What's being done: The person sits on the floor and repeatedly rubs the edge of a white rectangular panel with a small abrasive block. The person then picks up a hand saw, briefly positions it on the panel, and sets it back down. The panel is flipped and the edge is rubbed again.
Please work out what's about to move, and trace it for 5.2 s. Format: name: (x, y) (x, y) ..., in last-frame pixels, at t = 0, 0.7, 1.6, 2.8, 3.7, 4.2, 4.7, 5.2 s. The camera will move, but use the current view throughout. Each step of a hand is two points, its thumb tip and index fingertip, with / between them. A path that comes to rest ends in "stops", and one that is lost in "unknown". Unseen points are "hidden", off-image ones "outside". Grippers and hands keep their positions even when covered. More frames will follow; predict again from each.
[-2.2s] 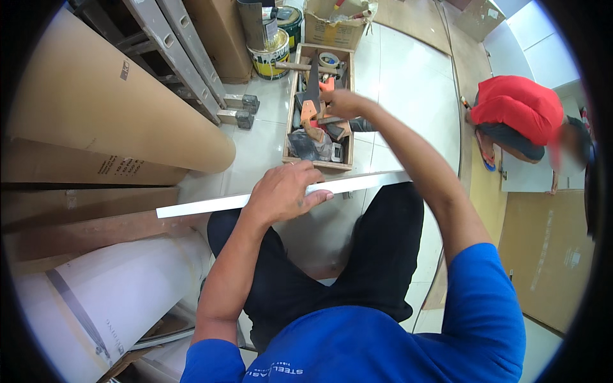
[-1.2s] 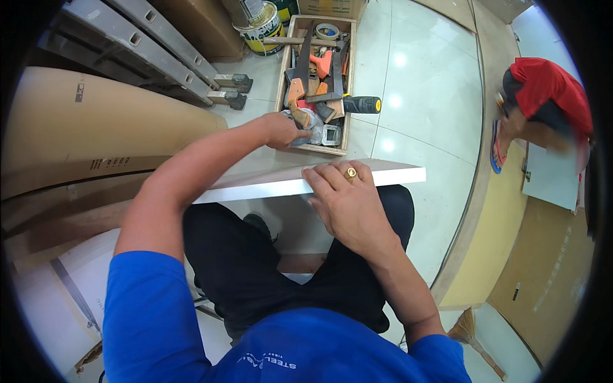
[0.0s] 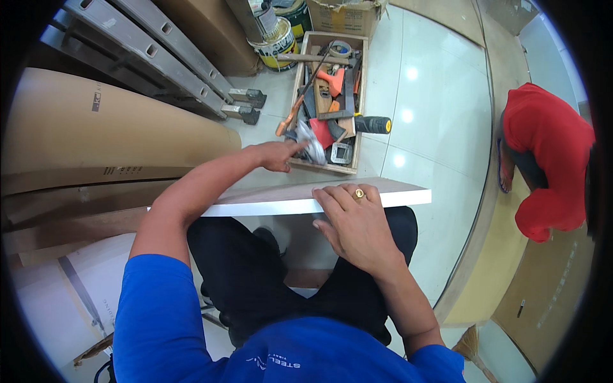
hand saw with black and orange handle: (346, 94) (346, 94) (346, 94) (342, 88) (353, 68) (347, 65) (316, 74) (298, 71)
left hand: (286, 169)/(307, 141) (342, 139)/(348, 136) (276, 126)/(267, 116) (325, 119)/(321, 130) (283, 103)/(279, 84) (266, 104)/(264, 84) (242, 87)/(259, 82) (234, 92)/(252, 89)
right hand: (320, 223)/(319, 191) (316, 224)/(315, 192) (315, 223)/(315, 191) (315, 220)/(316, 191) (315, 213)/(318, 187) (313, 210)/(316, 184) (318, 207)/(321, 185) (319, 206)/(322, 184)

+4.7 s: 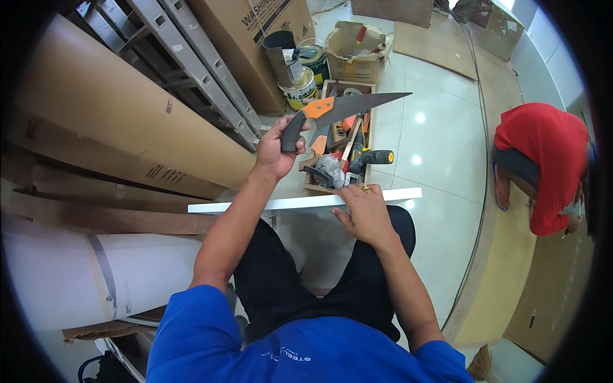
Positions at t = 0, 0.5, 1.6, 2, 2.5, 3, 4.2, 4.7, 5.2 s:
hand saw with black and orange handle: (337, 107) (328, 105) (357, 112) (351, 111) (350, 111) (353, 104) (302, 97) (306, 111) (307, 110)
left hand: (282, 119)/(294, 117) (276, 122)/(289, 121) (326, 167)/(329, 154) (321, 166)/(321, 153) (318, 168)/(317, 155) (315, 168)/(315, 156) (271, 137)/(286, 136) (270, 138)/(289, 142) (268, 142)/(287, 143)

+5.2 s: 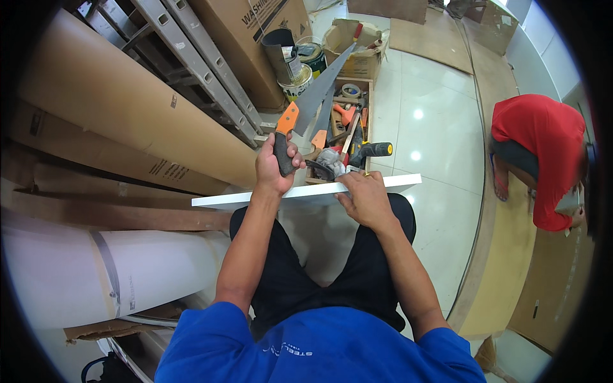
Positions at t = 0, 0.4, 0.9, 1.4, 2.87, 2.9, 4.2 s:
white rectangular panel: (306, 196) (309, 196) (313, 197) (319, 196) (305, 198) (305, 198) (322, 197)
hand saw with black and orange handle: (307, 102) (309, 101) (311, 116) (329, 116) (336, 126) stops
left hand: (270, 135)/(289, 136) (270, 134)/(289, 137) (302, 147)/(295, 137) (316, 146)/(314, 130) (318, 171)/(311, 169) (318, 171)/(312, 169) (202, 175)/(199, 172)
right hand: (339, 195)/(340, 183) (338, 196)/(340, 182) (334, 189)/(335, 183) (333, 194)/(335, 184) (353, 169)/(359, 163) (348, 170)/(355, 164) (232, 188)/(240, 162)

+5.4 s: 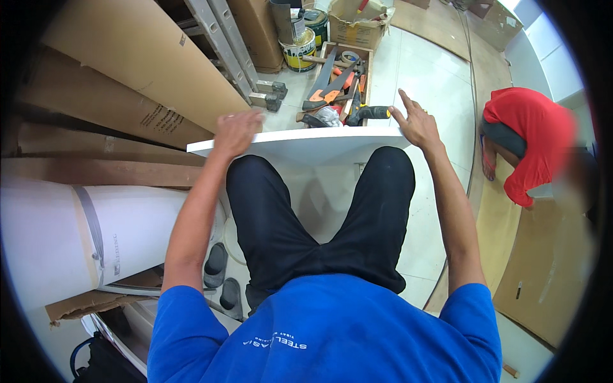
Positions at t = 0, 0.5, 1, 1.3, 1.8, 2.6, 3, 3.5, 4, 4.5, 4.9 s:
white rectangular panel: (306, 151) (292, 154) (295, 156) (304, 148) (285, 154) (314, 156) (308, 155) (294, 154) (311, 152) (317, 157) (336, 159)
white edge banding strip: hidden hidden (230, 253) (230, 253) (230, 253) (230, 253) (230, 253) (230, 253) (229, 241) (211, 221) (175, 182)
left hand: (259, 118)/(256, 111) (397, 128)/(387, 103) (279, 116)/(263, 92) (237, 120)/(224, 112) (245, 132)/(235, 118) (219, 148)/(213, 132) (218, 148)/(211, 137) (252, 259)/(244, 266) (263, 265)/(259, 265) (215, 244)/(209, 237) (149, 218)/(144, 203)
right hand: (391, 108)/(403, 91) (394, 111)/(401, 94) (403, 112)/(409, 98) (412, 101)/(413, 88) (329, 137)/(304, 115) (428, 203)/(427, 204) (462, 135)/(452, 126) (406, 142)/(406, 125) (440, 135)/(441, 133) (430, 141)/(432, 137) (430, 142)/(427, 135)

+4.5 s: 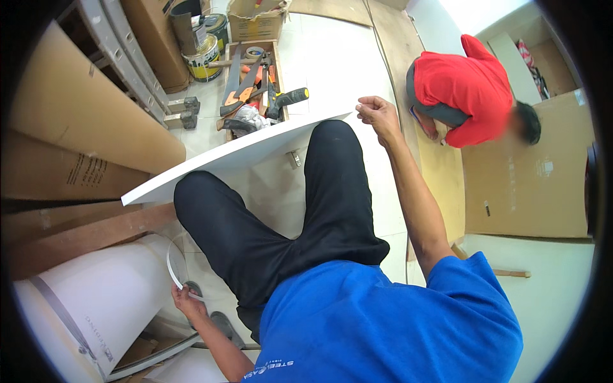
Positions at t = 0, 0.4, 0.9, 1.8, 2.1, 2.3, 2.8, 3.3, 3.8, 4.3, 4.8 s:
white rectangular panel: (254, 155) (275, 149) (302, 144) (302, 144) (302, 144) (302, 144) (303, 143) (303, 142) (299, 144) stops
white edge banding strip: (170, 263) (120, 234) (201, 75) (273, 101) (264, 119) (266, 119) (269, 120) (269, 123) (267, 125) (266, 127) (267, 131)
left hand: (184, 285)/(174, 281) (110, 285)/(99, 269) (132, 196)/(102, 82) (203, 138)/(201, 102) (225, 140)/(223, 120) (238, 134)/(234, 122) (244, 135)/(240, 121) (248, 139)/(243, 126) (247, 140)/(242, 126) (244, 142)/(240, 126) (243, 142)/(238, 133)
right hand: (357, 106)/(357, 102) (358, 107)/(353, 101) (350, 99)/(326, 96) (345, 86)/(338, 82) (339, 95)/(341, 89) (340, 98)/(345, 91) (344, 103)/(348, 96) (340, 103)/(341, 101) (341, 105)/(341, 102) (343, 104)/(344, 98) (344, 111)/(341, 106)

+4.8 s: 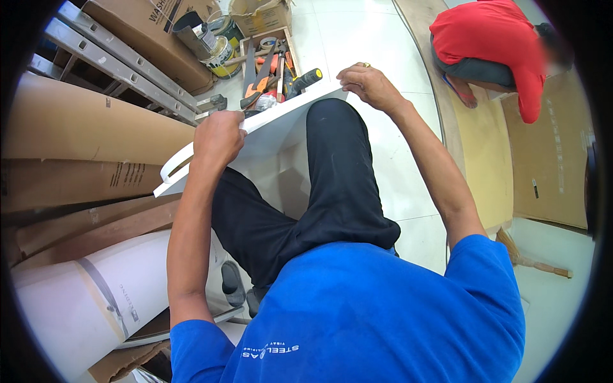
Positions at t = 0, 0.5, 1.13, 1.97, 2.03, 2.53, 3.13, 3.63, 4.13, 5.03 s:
white rectangular panel: (268, 132) (267, 133) (251, 140) (252, 141) (252, 140) (252, 143) (249, 145) (248, 146) (258, 137) (238, 149)
white edge banding strip: (254, 121) (254, 123) (250, 125) (251, 126) (252, 125) (252, 126) (252, 127) (253, 126) (252, 127) (246, 130)
right hand: (344, 86)/(341, 81) (344, 86)/(344, 83) (334, 92)/(331, 86) (335, 91)/(333, 87) (335, 91)/(334, 87) (275, 120)/(272, 114) (274, 121)/(274, 117) (278, 123)/(273, 115) (269, 128)/(265, 120) (262, 129)/(256, 123)

